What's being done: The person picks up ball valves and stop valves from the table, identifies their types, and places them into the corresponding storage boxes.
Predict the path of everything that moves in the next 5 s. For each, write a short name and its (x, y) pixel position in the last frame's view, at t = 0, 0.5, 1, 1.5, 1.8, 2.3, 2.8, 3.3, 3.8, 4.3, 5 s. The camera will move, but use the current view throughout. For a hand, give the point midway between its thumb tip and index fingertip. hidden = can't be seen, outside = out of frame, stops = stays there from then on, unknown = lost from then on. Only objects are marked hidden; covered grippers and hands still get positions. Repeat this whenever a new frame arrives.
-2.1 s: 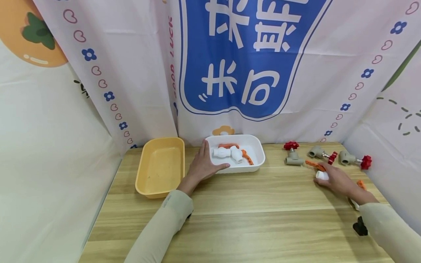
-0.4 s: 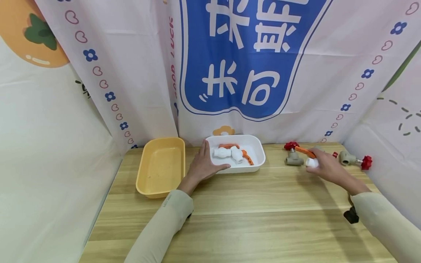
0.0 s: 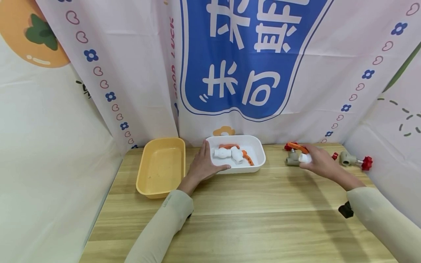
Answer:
white ball valve with orange lever: (304, 156) (295, 152) (288, 148) (280, 146) (274, 145) (268, 143) (262, 140) (254, 140) (247, 141) (244, 143) (244, 145)
right hand: (293, 154) (282, 152) (277, 148) (269, 145) (263, 144) (254, 142) (250, 140) (242, 141) (236, 143) (233, 143) (232, 144)

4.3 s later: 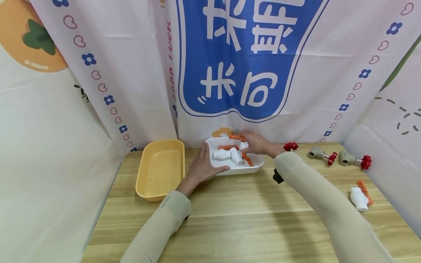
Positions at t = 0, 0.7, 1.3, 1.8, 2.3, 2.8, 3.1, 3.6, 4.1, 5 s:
white ball valve with orange lever: (243, 144) (243, 146) (245, 151) (248, 153) stops
right hand: (232, 144) (231, 145) (232, 145) (234, 145) (239, 146) (246, 148) (251, 151) (263, 157) (275, 159) (303, 164)

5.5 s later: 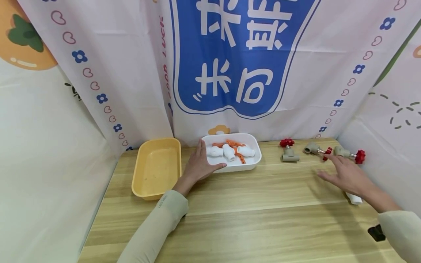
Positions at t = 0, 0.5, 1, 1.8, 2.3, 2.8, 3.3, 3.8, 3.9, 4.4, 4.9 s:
white ball valve with orange lever: (355, 198) (355, 198) (355, 198) (352, 192) (353, 191) (351, 188) (350, 186) (346, 181) (345, 180) (340, 175) (328, 170)
right hand: (315, 164) (328, 178) (333, 184) (334, 189) (335, 191) (335, 187) (336, 184) (331, 180) (330, 178) (323, 173) (312, 166)

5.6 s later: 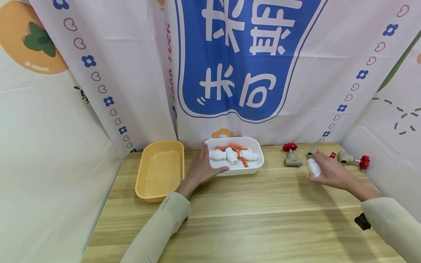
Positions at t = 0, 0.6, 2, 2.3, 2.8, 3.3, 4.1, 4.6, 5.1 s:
white ball valve with orange lever: (314, 167) (302, 164) (277, 156) (272, 154) (263, 152) (256, 149) (247, 149) (243, 150) (240, 151)
right hand: (302, 167) (290, 165) (265, 157) (259, 156) (250, 154) (244, 151) (236, 151) (232, 152) (230, 153)

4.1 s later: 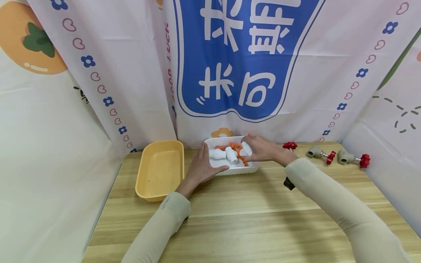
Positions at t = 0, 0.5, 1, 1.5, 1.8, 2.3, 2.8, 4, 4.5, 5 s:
white ball valve with orange lever: (247, 148) (242, 149) (239, 150) (239, 153) (238, 158) stops
right hand: (236, 151) (232, 151) (229, 152) (227, 153) (228, 150) (233, 146) (238, 144) (256, 142) (264, 143) (272, 145)

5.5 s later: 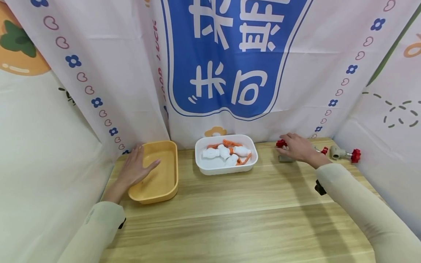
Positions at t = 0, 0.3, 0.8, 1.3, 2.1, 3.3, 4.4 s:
yellow plastic storage box: (153, 172) (153, 172) (156, 172) (160, 171) (164, 170) stops
gray stop valve with red handwheel: (284, 152) (284, 152) (283, 151) (283, 151) (283, 151) (283, 150) (282, 144)
right hand: (272, 143) (274, 144) (275, 148) (273, 153) (273, 159) (273, 159) (274, 153)

